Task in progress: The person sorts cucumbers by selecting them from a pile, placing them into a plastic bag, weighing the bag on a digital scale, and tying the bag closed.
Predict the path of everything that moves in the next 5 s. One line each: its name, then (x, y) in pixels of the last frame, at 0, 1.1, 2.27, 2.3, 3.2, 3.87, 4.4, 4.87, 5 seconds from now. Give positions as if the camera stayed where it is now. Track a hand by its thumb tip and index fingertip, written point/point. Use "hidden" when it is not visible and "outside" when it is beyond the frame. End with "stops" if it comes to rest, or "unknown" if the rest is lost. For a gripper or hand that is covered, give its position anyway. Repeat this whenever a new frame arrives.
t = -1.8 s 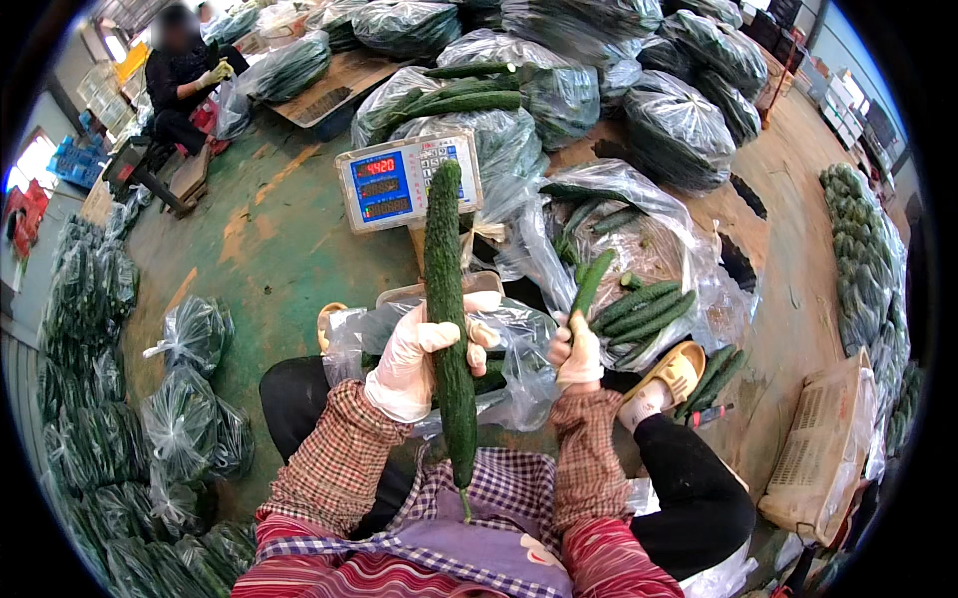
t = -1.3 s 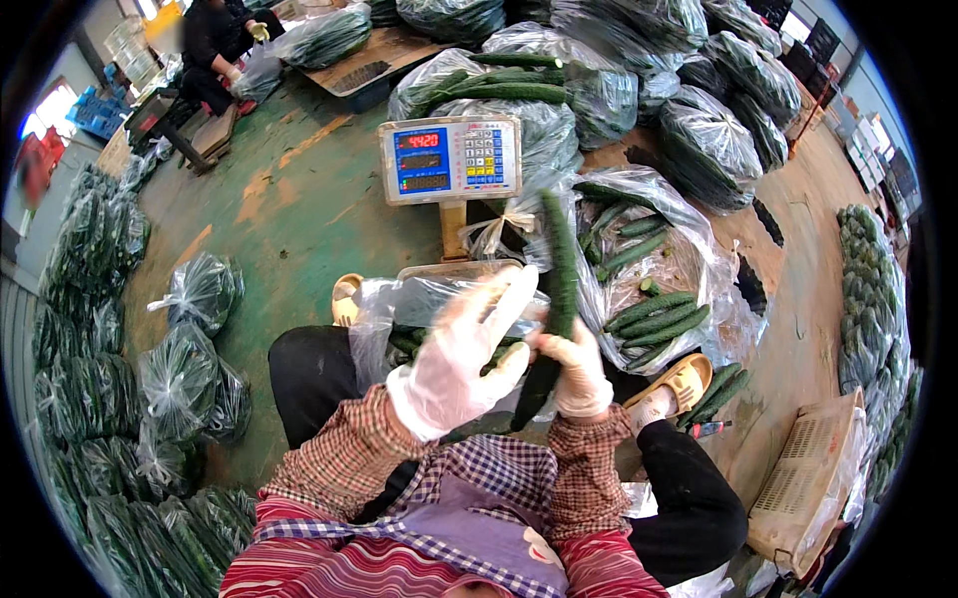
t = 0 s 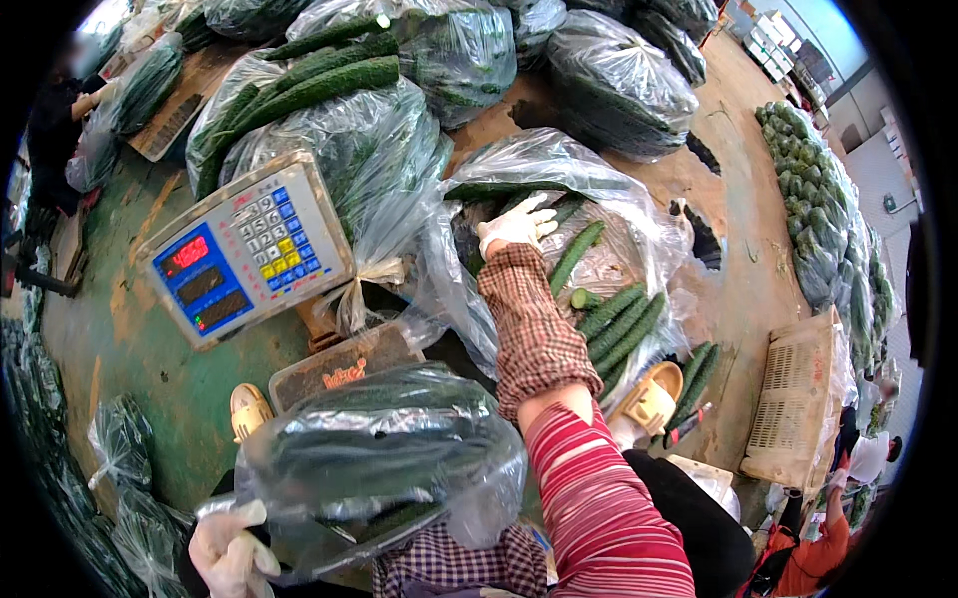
clear plastic bag filled with cucumbers: (382, 463) (380, 527) (328, 596) (328, 596) (340, 535) (338, 540) (339, 538) (365, 511) (359, 509)
long dark cucumber: (501, 191) (635, 300) (414, 561) (444, 572) outside (365, 465) stops
curved dark cucumber: hidden (549, 389) outside outside hidden (412, 537) outside (333, 563) (478, 597)
left hand: (239, 531)/(241, 508) (209, 547)/(199, 554) outside/(420, 563) outside/(427, 575) (225, 573)/(226, 553) (232, 579)/(245, 560) (233, 578)/(249, 563) (209, 566)/(223, 552) (209, 568)/(226, 559)
right hand: (487, 227)/(548, 198) (503, 464)/(615, 421) outside/(464, 540) outside/(470, 541) outside (431, 512)/(404, 491) (444, 572)/(409, 542) (400, 569)/(359, 539) (484, 588)/(433, 534)

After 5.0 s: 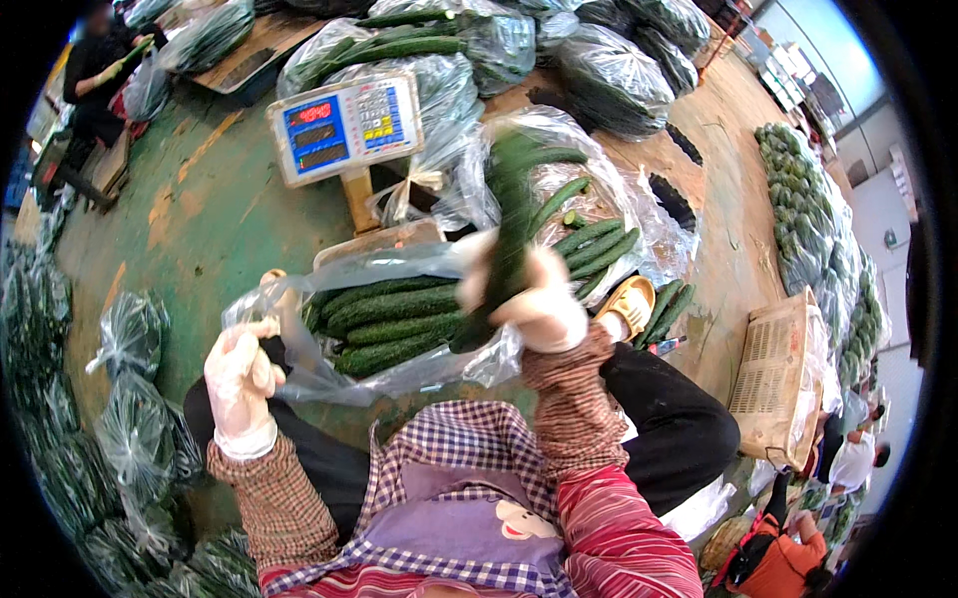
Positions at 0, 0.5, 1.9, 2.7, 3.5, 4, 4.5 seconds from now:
clear plastic bag filled with cucumbers: (389, 321) (419, 321) (423, 302) (380, 313) (380, 313) (383, 315) (396, 337)
curved dark cucumber: (509, 247) (558, 220) (521, 210) stops
slender green cucumber: hidden (524, 145) (543, 175) (361, 251) (386, 277) (382, 292) hidden
left hand: (243, 331)/(263, 329) (296, 294)/(304, 296) (310, 293)/(312, 284) (236, 296)/(249, 255) (280, 308)/(280, 288) (252, 314)/(260, 311) (259, 395)/(262, 365)
right hand: (503, 317)/(470, 259) (555, 219)/(568, 207) (554, 179)/(545, 175) (408, 301)/(382, 259) (375, 309)/(372, 276) (431, 275)/(440, 271) (553, 328)/(558, 319)

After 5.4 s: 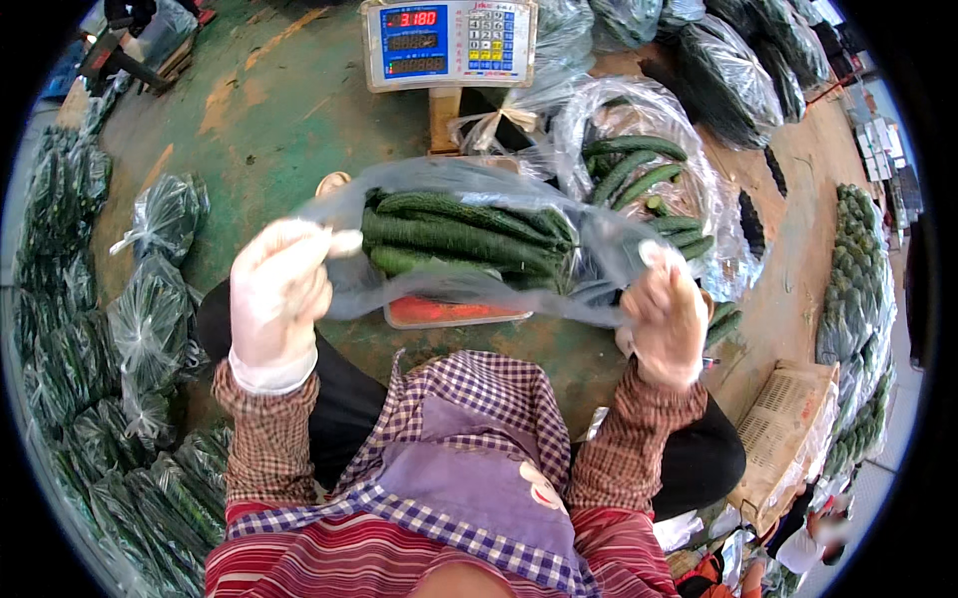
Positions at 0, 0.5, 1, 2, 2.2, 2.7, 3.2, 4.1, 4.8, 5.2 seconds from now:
clear plastic bag filled with cucumbers: (469, 242) (423, 263) (404, 255) (449, 256) (449, 256) (431, 272) (375, 248) (449, 242) (456, 243) (458, 238)
left hand: (311, 233)/(329, 241) (290, 339)/(309, 327) (293, 334)/(311, 310) (430, 307)/(444, 286) (426, 305)/(429, 298) (318, 272)/(346, 271) (510, 252)/(521, 238) (394, 195)/(392, 196) (410, 240)/(416, 238) (393, 176)/(398, 167)
right hand: (700, 270)/(658, 251) (706, 293)/(678, 284) (415, 295)/(415, 292) (456, 328)/(457, 294) (450, 336)/(448, 309) (556, 326)/(555, 306) (534, 250)/(530, 168) (497, 319)/(504, 314) (464, 249)/(455, 246) (504, 317)/(506, 311)

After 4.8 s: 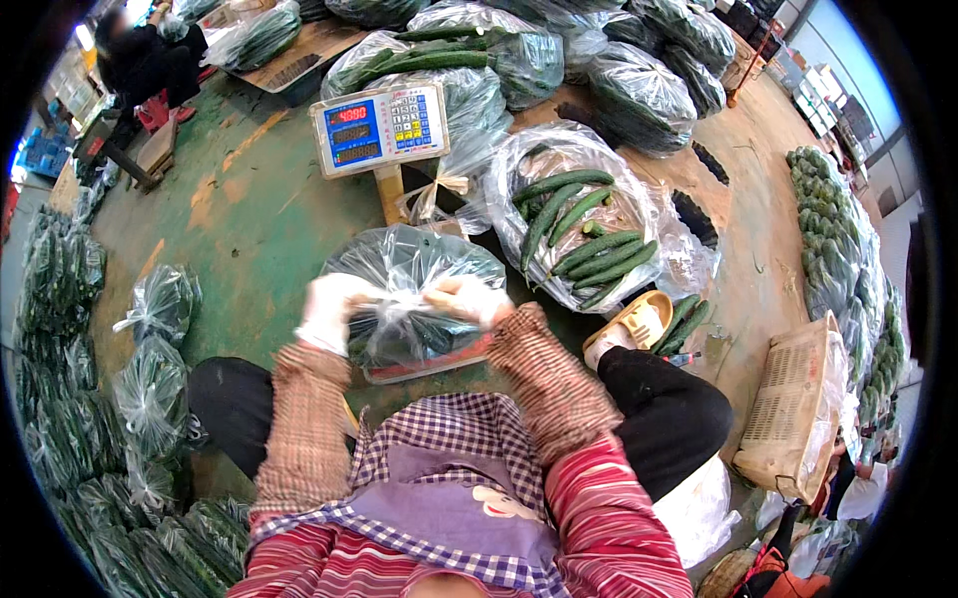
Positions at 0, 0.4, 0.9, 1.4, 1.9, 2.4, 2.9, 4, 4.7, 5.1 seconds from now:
clear plastic bag filled with cucumbers: (407, 296) (413, 294) (363, 294) (160, 317) (158, 324) hidden hidden (173, 315) stops
clear plastic bag: hidden hidden hidden hidden hidden (642, 471) (642, 483) (498, 252) (383, 299) (369, 252)
left hand: (369, 299)/(375, 297) (352, 251)/(356, 243) (367, 194)/(365, 198) (163, 242)/(154, 232) (171, 315)/(169, 311) (220, 243)/(213, 233) (601, 284)/(621, 266) (235, 189)/(278, 165) (305, 229)/(308, 216) (166, 244)/(165, 267)
right hand: (415, 299)/(409, 300) (468, 360)/(470, 355) (362, 258)/(375, 275) (171, 275)/(177, 282) (253, 275)/(248, 272) (717, 410)/(725, 406) (656, 479)/(652, 475) (717, 388)/(649, 284) (491, 227)/(516, 238) (593, 211)/(610, 199)

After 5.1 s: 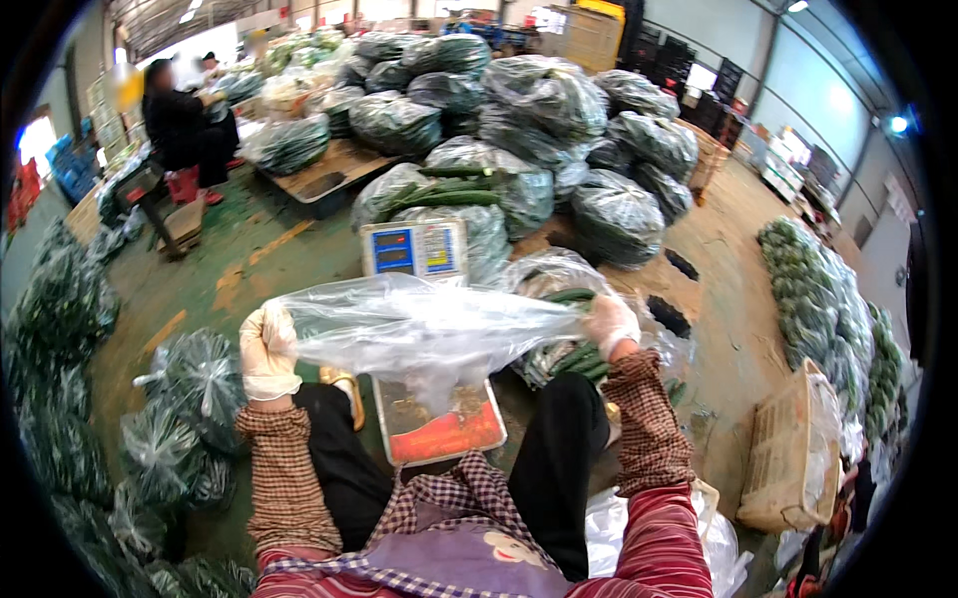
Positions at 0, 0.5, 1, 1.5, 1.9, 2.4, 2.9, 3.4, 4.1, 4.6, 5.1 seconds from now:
clear plastic bag: (434, 332) (414, 351) (479, 373) (482, 363) (478, 368) (479, 371) (478, 369) (480, 374) (462, 365) (475, 369) (478, 382)
pair of green cucumbers: (595, 357) (595, 357) (595, 357) (607, 354) (608, 356) (606, 353) (608, 351) (601, 351) (524, 321) (433, 381) (448, 400)
pair of dark green cucumbers: hidden hidden (586, 325) (586, 325) (586, 325) (586, 325) (586, 325) (586, 325) (586, 325) (586, 325) (598, 361)
left hand: (265, 301)/(260, 318) (300, 304)/(300, 296) (436, 321)/(438, 337) (445, 338)/(449, 347) (441, 341)/(443, 350) (444, 343)/(446, 353) (445, 344)/(447, 353) (444, 342)/(446, 351) (430, 327)/(438, 336) (406, 312)/(410, 307) (420, 323)/(423, 315)
right hand: (573, 312)/(584, 303) (507, 325)/(504, 328) (552, 371)/(568, 371) (561, 359)/(601, 356) (565, 356)/(607, 362) (570, 350)/(609, 364) (570, 349)/(610, 356) (599, 359)/(591, 349) (486, 363)/(483, 331) (456, 385)/(454, 367) (575, 371)/(613, 370)

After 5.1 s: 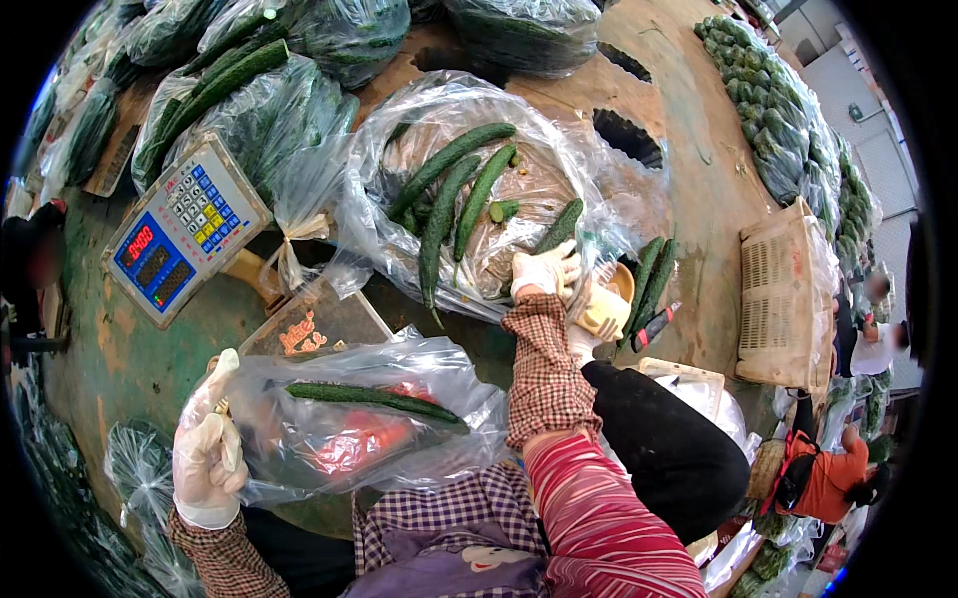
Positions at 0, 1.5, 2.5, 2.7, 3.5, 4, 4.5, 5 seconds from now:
clear plastic bag: (364, 419) (281, 466) (320, 409) (320, 408) (322, 411) (344, 478) stops
slim light green cucumber: (479, 197) (479, 197) (487, 178) (493, 173) (482, 203) (462, 259) stops
curved dark cucumber: (439, 224) (439, 224) (465, 199) (476, 198) (512, 200) (358, 313) (471, 364) (486, 360)
long arched cucumber: (445, 158) (445, 158) (445, 158) (445, 158) (475, 199) (297, 292) (242, 359) (284, 352)
pair of dark green cucumbers: (554, 247) (295, 416) (316, 412) stops
left hand: (218, 413)/(223, 363) (198, 445)/(201, 383) (189, 456)/(196, 407) (199, 458)/(208, 409) (200, 449)/(219, 415) (332, 443)/(298, 364) (259, 482)/(295, 404) (288, 482)/(322, 409)
right hand: (519, 255)/(576, 241) (352, 467)/(292, 382) (451, 225)/(486, 203) (472, 216)/(483, 214) (484, 237)/(466, 193) (329, 401)/(313, 316) (519, 290)/(438, 287) (529, 298)/(444, 286)

